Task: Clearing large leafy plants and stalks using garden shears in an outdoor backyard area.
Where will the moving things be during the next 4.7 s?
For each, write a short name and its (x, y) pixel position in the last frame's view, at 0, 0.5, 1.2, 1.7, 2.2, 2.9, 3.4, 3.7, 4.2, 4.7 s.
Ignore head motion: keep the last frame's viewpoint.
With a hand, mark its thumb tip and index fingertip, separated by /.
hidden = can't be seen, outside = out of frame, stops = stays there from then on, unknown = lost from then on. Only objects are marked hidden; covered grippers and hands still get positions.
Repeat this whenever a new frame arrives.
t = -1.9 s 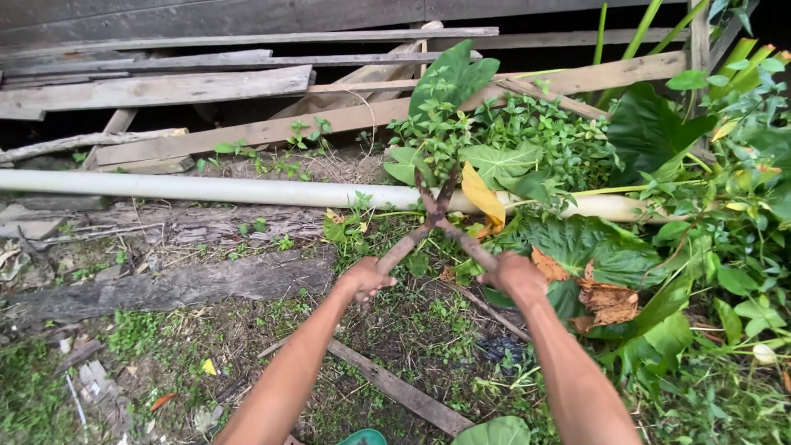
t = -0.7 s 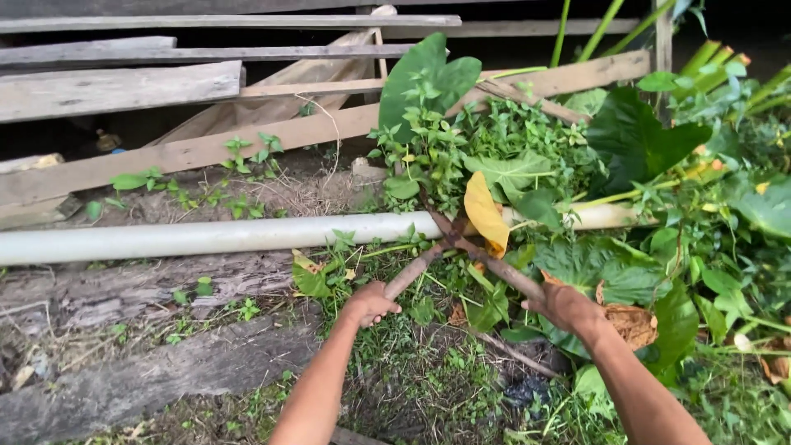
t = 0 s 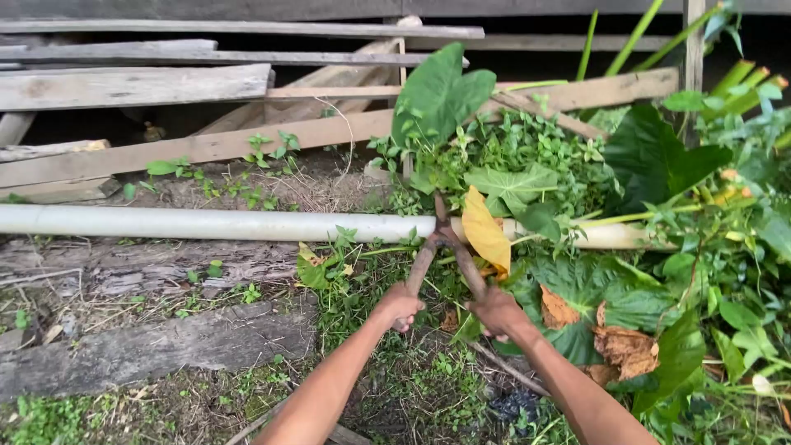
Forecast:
rusty garden shears with wooden handles: (442, 232) (494, 254) (505, 245) (480, 229) (490, 241) (489, 231) (501, 220) (509, 218) (534, 234) (540, 233)
yellow taro leaf: (486, 232) (535, 255) (537, 266) (511, 231) (518, 240) (516, 245) (534, 239) (539, 251) (539, 267) (541, 258)
left hand: (420, 301)/(413, 296) (425, 313)/(418, 303) (462, 303)/(453, 298) (461, 293)/(452, 288) (469, 305)/(461, 261) (457, 274)/(465, 240) (457, 256)/(452, 245) (459, 271)/(478, 232) (499, 280)/(515, 251) (498, 259)/(488, 262)
right hand: (468, 298)/(483, 292) (572, 327)/(590, 328) (564, 311)/(575, 306) (521, 293)/(533, 300) (528, 304)/(527, 279) (515, 291)/(520, 278) (550, 288)/(568, 292) (551, 290)/(563, 291) (560, 311)/(568, 321) (575, 282)/(575, 274)

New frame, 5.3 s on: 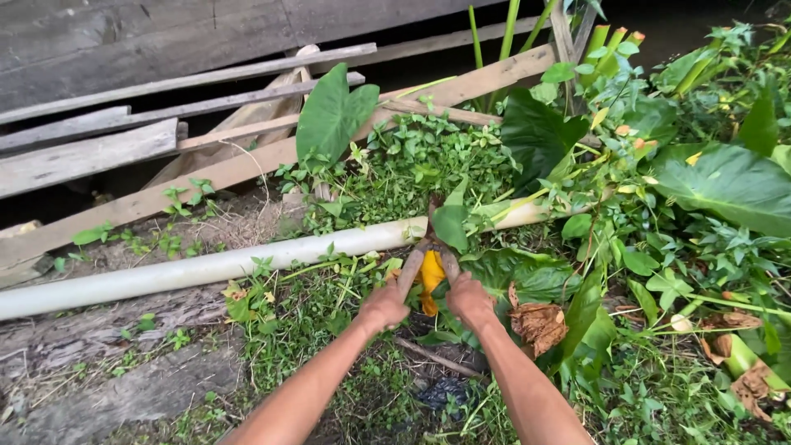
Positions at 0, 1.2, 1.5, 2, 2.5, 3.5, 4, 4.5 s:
rusty garden shears with wooden handles: (431, 240) (542, 257) (439, 274) (570, 340) (659, 282) (439, 235) (445, 214) (415, 222)
yellow taro leaf: (431, 277) (427, 231) (428, 230) (447, 268) (415, 269) (415, 269) (415, 269) (418, 258)
large crumpled brown leaf: (539, 325) (539, 325) (539, 325) (600, 368) (763, 246) (706, 312) stops
large veined green taro leaf: (522, 274) (522, 274) (522, 274) (539, 319) (557, 320) (571, 287) stops
green taro leaf with dried brown edge: (434, 292) (434, 292) (434, 292) (553, 388) hidden hidden (541, 305) (541, 305)
left hand: (397, 313)/(391, 277) (467, 285)/(455, 278) (360, 303)/(347, 294) (493, 364)/(488, 344) (543, 307)/(544, 284) (395, 280)/(382, 272) (408, 259)/(417, 223) (382, 265)/(385, 248)
right hand: (456, 290)/(463, 288) (609, 368)/(639, 353) (539, 346)/(559, 325) (635, 431)/(661, 441) (703, 400)/(761, 398) (485, 288)/(502, 277) (473, 265)/(481, 261) (462, 271)/(478, 271)

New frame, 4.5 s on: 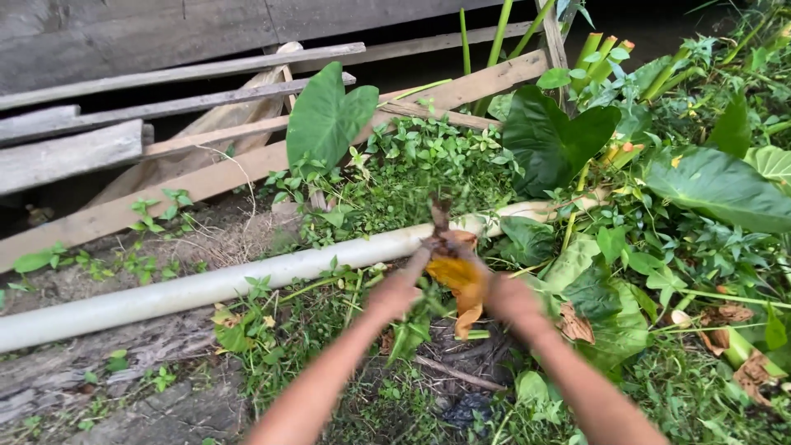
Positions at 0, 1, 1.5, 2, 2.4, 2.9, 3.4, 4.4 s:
rusty garden shears with wooden handles: (440, 237) (393, 242) (284, 277) (353, 368) (410, 401) (410, 368) (433, 379) outside
yellow taro leaf: (460, 284) (468, 291) (468, 291) (468, 291) (468, 291) (468, 291) (468, 291) outside
left hand: (410, 287)/(409, 266) (345, 328)/(332, 312) (228, 393)/(242, 347) outside/(254, 413) outside/(312, 443) outside outside/(355, 437) outside/(620, 444)
right hand: (489, 289)/(503, 287) (462, 289)/(479, 278) (383, 309)/(395, 292) outside/(463, 421) outside outside/(482, 436) outside outside

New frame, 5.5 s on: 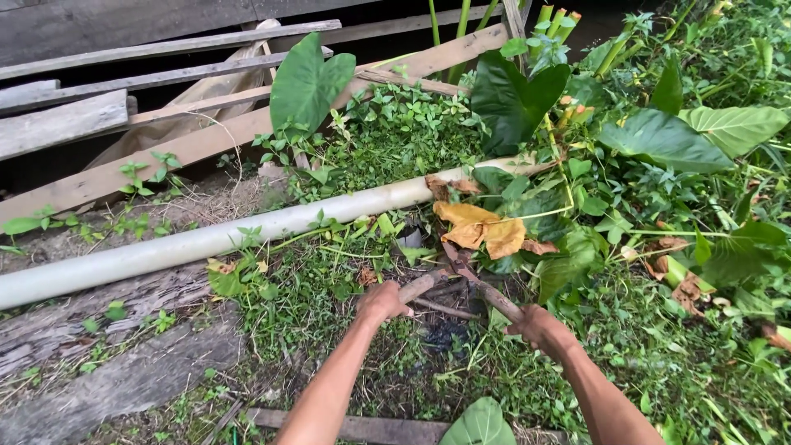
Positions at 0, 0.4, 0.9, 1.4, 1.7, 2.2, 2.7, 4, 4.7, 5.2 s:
rusty garden shears with wooden handles: (460, 268) (469, 271) (595, 351) (523, 295) (458, 250) (478, 230) (581, 258) (545, 308) (543, 311) (550, 294)
yellow taro leaf: (480, 229) (485, 227) (686, 325) outside stops
large veined green taro leaf: (544, 229) (545, 224) (609, 277) (618, 283) (618, 283) (618, 283) (627, 300) (715, 315) stops
green taro leaf with dried brown edge: (534, 250) (537, 252) hidden hidden hidden hidden hidden (592, 311) (605, 304) (613, 292)
left hand: (411, 314)/(399, 305) (429, 324)/(422, 311) (504, 390)/(504, 364) (437, 352)/(435, 329) (398, 322)/(391, 300) (436, 293)/(422, 268) (538, 290)/(522, 282) (466, 318)/(471, 298) (470, 340)/(466, 328) (482, 320)/(479, 308)
right hand: (501, 329)/(511, 325) (524, 338)/(525, 322) outside (610, 409)/(618, 391) (547, 323)/(547, 312) (546, 283)/(546, 273) (626, 317)/(638, 309) (641, 386)/(636, 377) (621, 379)/(610, 375) (629, 373)/(617, 352)

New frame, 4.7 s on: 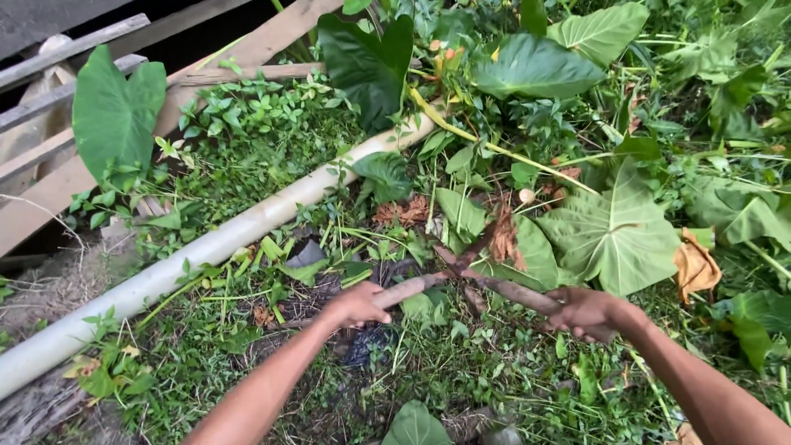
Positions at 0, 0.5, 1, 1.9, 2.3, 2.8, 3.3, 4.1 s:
rusty garden shears with wooden handles: (457, 271) (462, 250) (457, 235) (399, 233) (455, 237) (425, 169) (336, 188) (336, 215)
green taro leaf with dried brown edge: (509, 247) (515, 232) (511, 223) (491, 235) stops
left hand: (393, 324)/(390, 310) (402, 298)/(399, 285) (402, 291)/(398, 272) (373, 296)/(364, 297) (399, 295)/(389, 290) (383, 252)/(371, 248) (305, 269)/(296, 260) (303, 304)/(293, 288)
right hand: (538, 315)/(531, 311) (546, 304)/(534, 285) (527, 302)/(523, 289) (470, 265)/(469, 256) (535, 279)/(539, 280) (517, 208)/(532, 209) (424, 217)/(431, 204) (432, 218)/(434, 206)

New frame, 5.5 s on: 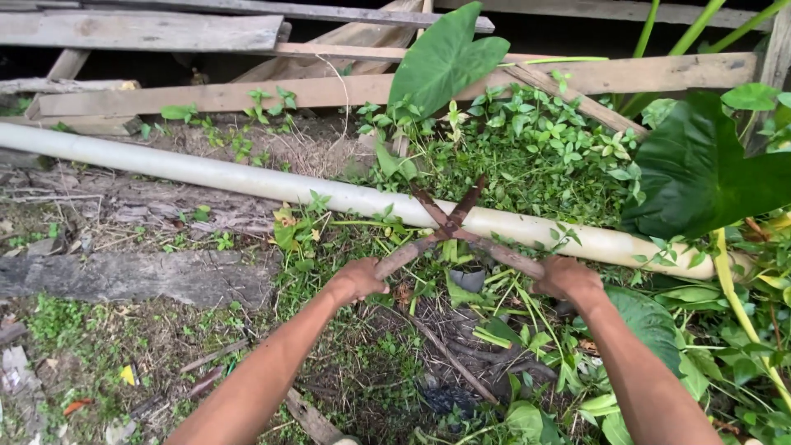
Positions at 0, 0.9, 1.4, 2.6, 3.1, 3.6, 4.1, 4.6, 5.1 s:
rusty garden shears with wooden handles: (450, 231) (452, 226) (440, 201) (425, 234) (370, 235) (419, 229) (421, 232) (420, 241) (424, 224)
left hand: (388, 292)/(380, 273) (393, 283)/(387, 274) (395, 253)/(389, 251) (352, 301)/(353, 286) (300, 300)/(301, 287) (370, 300)/(363, 282) (415, 305)/(411, 306) (403, 317)/(392, 304) (396, 294)/(391, 290)
right hand: (534, 290)/(548, 280) (522, 294)/(526, 281) (486, 258)/(488, 258) (514, 303)/(508, 285) (434, 303)/(438, 289) (475, 303)/(478, 288) (464, 284)/(468, 286) (453, 306)/(455, 304) (487, 278)/(487, 283)

